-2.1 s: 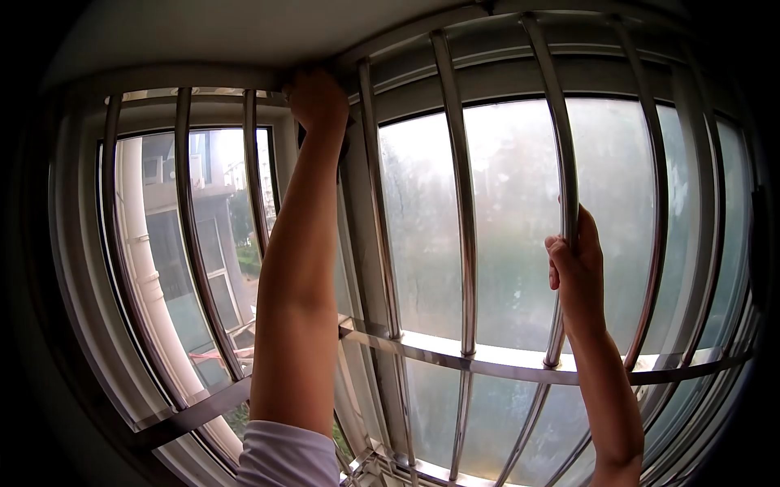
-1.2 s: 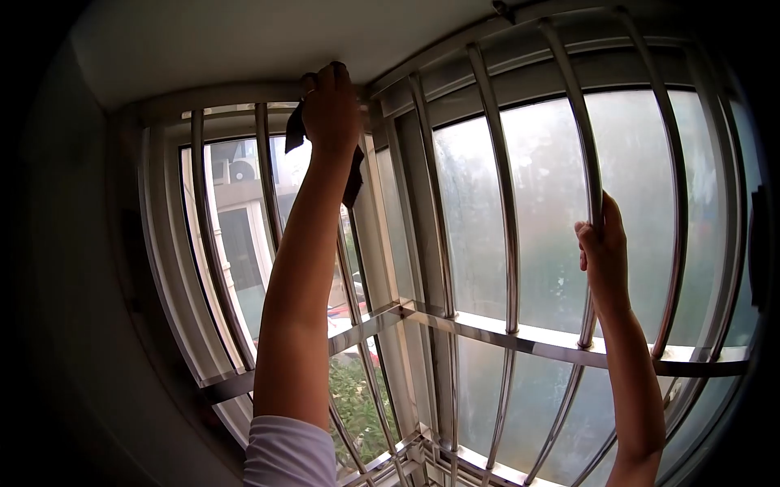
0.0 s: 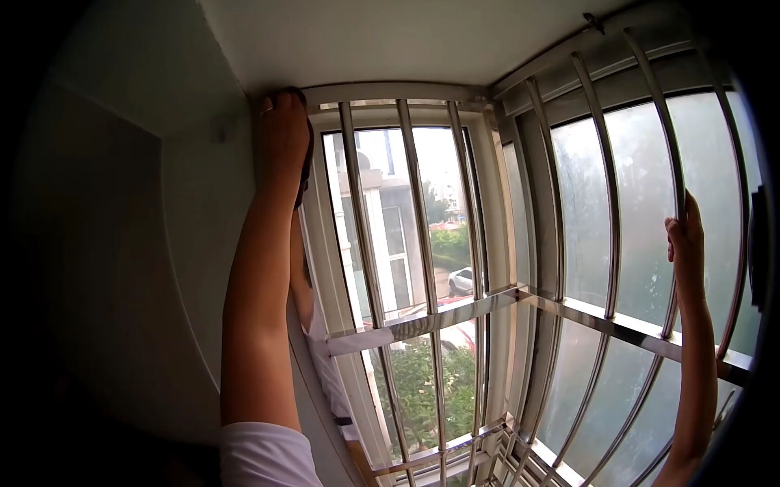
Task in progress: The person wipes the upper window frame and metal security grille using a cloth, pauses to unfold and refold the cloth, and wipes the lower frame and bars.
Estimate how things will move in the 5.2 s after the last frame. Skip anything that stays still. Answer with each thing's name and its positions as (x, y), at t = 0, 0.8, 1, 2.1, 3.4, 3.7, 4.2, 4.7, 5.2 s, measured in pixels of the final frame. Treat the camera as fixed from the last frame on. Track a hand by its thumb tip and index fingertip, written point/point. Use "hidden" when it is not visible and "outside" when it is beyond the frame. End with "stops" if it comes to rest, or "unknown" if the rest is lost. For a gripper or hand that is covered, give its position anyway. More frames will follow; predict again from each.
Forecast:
dark brown cloth: (305, 144) (429, 156) (444, 153) (513, 185) (544, 125) (543, 122) (545, 131) (489, 184) (264, 168)
left hand: (298, 108)/(293, 101) (423, 99)/(423, 93) (443, 98)/(443, 91) (497, 135)/(497, 119) (496, 109)/(496, 109) (518, 113)/(506, 110) (520, 96)/(521, 90) (465, 117)/(475, 108) (309, 155)/(296, 129)

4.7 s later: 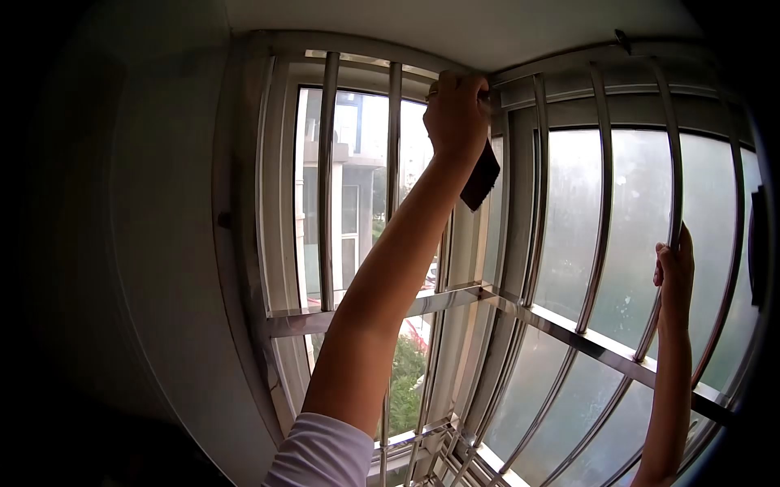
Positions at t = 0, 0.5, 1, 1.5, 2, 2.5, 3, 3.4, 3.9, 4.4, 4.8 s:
dark brown cloth: (480, 170) (230, 110) (234, 86) (222, 187) (229, 292) (261, 374) (295, 434) (333, 471) (352, 476) (398, 465) (381, 474)
left hand: (469, 95)/(482, 88) (284, 103)/(277, 72) (281, 72)/(275, 40) (272, 189)/(261, 153) (272, 305)/(263, 274) (296, 389)/(282, 369) (312, 443)/(317, 434) (312, 446)/(343, 441) (347, 468)/(371, 454) outside/(372, 471) (348, 452)/(361, 445)
right hand: (660, 242)/(672, 218) (660, 245)/(672, 222) (660, 246)/(664, 251) (663, 247)/(669, 246) (660, 253)/(674, 225) (659, 254)/(672, 231) (658, 257)/(666, 231) (654, 261)/(664, 234) (409, 469)/(422, 443) (418, 440)/(414, 434) (418, 443)/(413, 441)

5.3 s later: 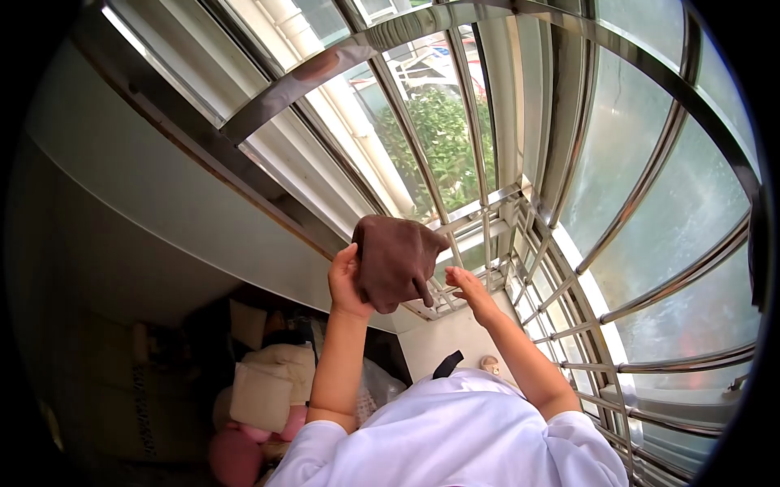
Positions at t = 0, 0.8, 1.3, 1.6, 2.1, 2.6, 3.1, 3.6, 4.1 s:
dark brown cloth: (395, 259) (416, 298) (415, 264) (400, 278) (374, 267) (320, 274) (309, 283) (311, 301) (346, 303)
left hand: (349, 244)/(377, 230) (386, 325)/(390, 284) (362, 301)/(345, 267) (347, 295)/(342, 250) (321, 299)/(322, 272) (270, 308)/(275, 292) (270, 291)/(275, 279) (280, 252)/(315, 260) (313, 273)/(336, 255)
right hand: (456, 268)/(445, 270) (445, 276)/(447, 278) (445, 226)/(443, 225) (434, 207)/(438, 211) (415, 220)/(404, 195) (370, 242)/(356, 220) (361, 272)/(362, 262) (352, 368)/(343, 360) (334, 276)/(328, 265)

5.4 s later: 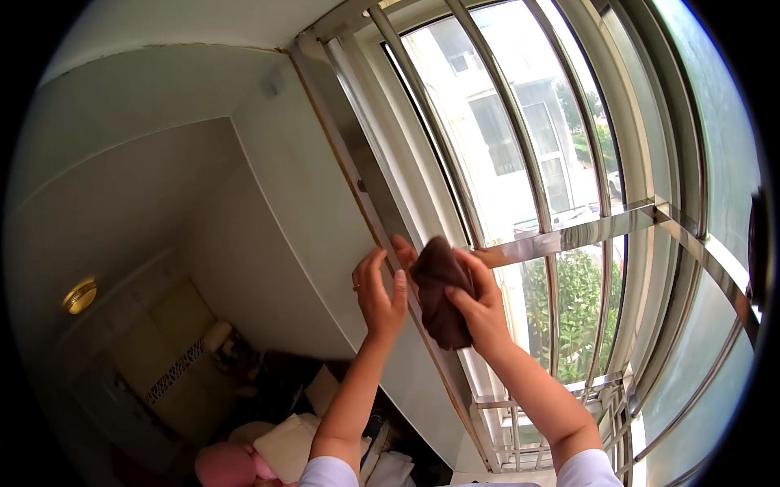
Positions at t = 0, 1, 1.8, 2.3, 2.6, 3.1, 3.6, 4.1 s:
dark brown cloth: (441, 292) (379, 61) (381, 89) (424, 182) (418, 226) (439, 68) (375, 41) (389, 30)
left hand: (400, 271)/(377, 252) (434, 279)/(401, 248) (441, 276)/(403, 250) (433, 279)/(406, 251) (431, 282)/(406, 251) (431, 290)/(411, 258) (436, 288)/(416, 260) (436, 289)/(418, 262)
right hand: (450, 290)/(454, 251) (376, 67)/(395, 44) (388, 86)/(387, 77) (423, 187)/(429, 169) (431, 232)/(427, 195) (435, 64)/(439, 43) (401, 57)/(374, 49) (403, 41)/(391, 25)

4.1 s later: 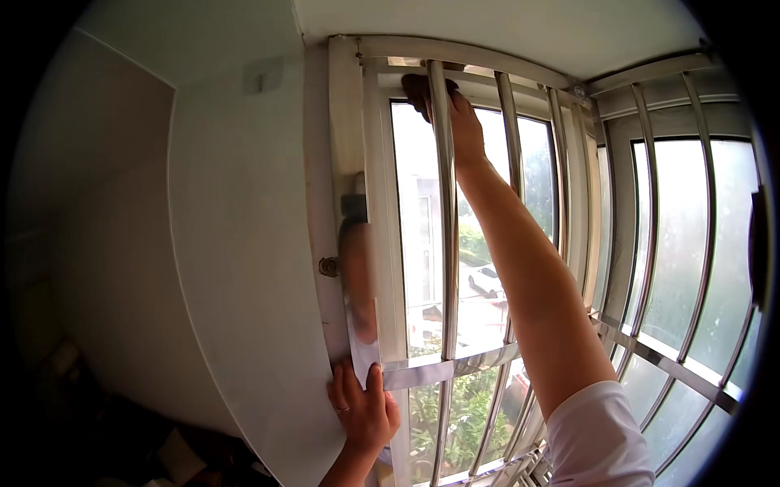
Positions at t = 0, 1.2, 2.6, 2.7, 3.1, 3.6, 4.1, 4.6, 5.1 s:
dark brown cloth: (422, 93) (482, 110) (536, 147) (527, 126) (524, 105) (477, 114) (533, 118) (468, 124) (559, 218)
right hand: (428, 112)/(426, 89) (485, 122)/(493, 105) (528, 148)/(525, 130) (521, 132)/(520, 120) (517, 98)/(528, 108) (483, 100)/(492, 94) (549, 105)/(549, 116) (474, 104)/(480, 98) (571, 203)/(573, 189)

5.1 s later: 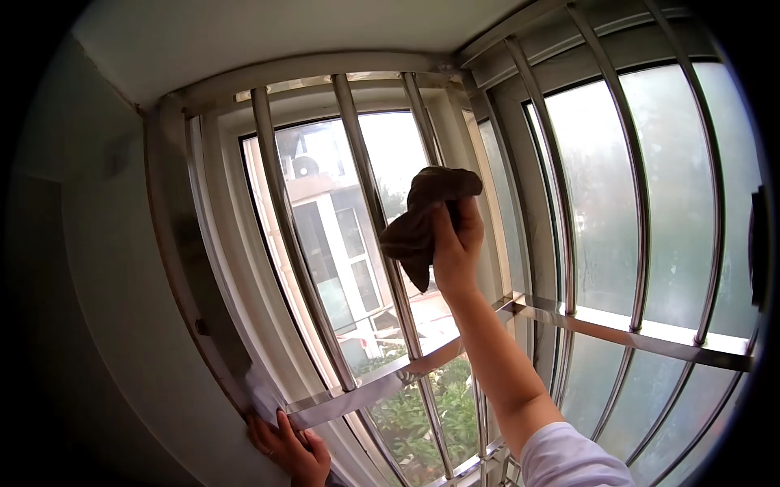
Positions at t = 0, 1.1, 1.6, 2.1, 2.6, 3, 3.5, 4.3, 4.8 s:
dark brown cloth: (423, 219) (413, 126) (434, 100) (409, 105) (392, 106) (435, 100) (441, 158) (437, 104) (444, 125)
left hand: (303, 434)/(275, 411) (309, 429)/(279, 408) (310, 428)/(278, 408) (309, 428)/(280, 408) (309, 428)/(281, 408) (312, 428)/(280, 408) (308, 432)/(291, 413) stops
right hand: (435, 198)/(434, 181) (400, 103)/(410, 107) (427, 124)/(428, 118) (413, 118)/(413, 112) (407, 120)/(400, 108) (429, 126)/(427, 120) (444, 182)/(444, 171) (434, 127)/(433, 118) (449, 154)/(449, 141)

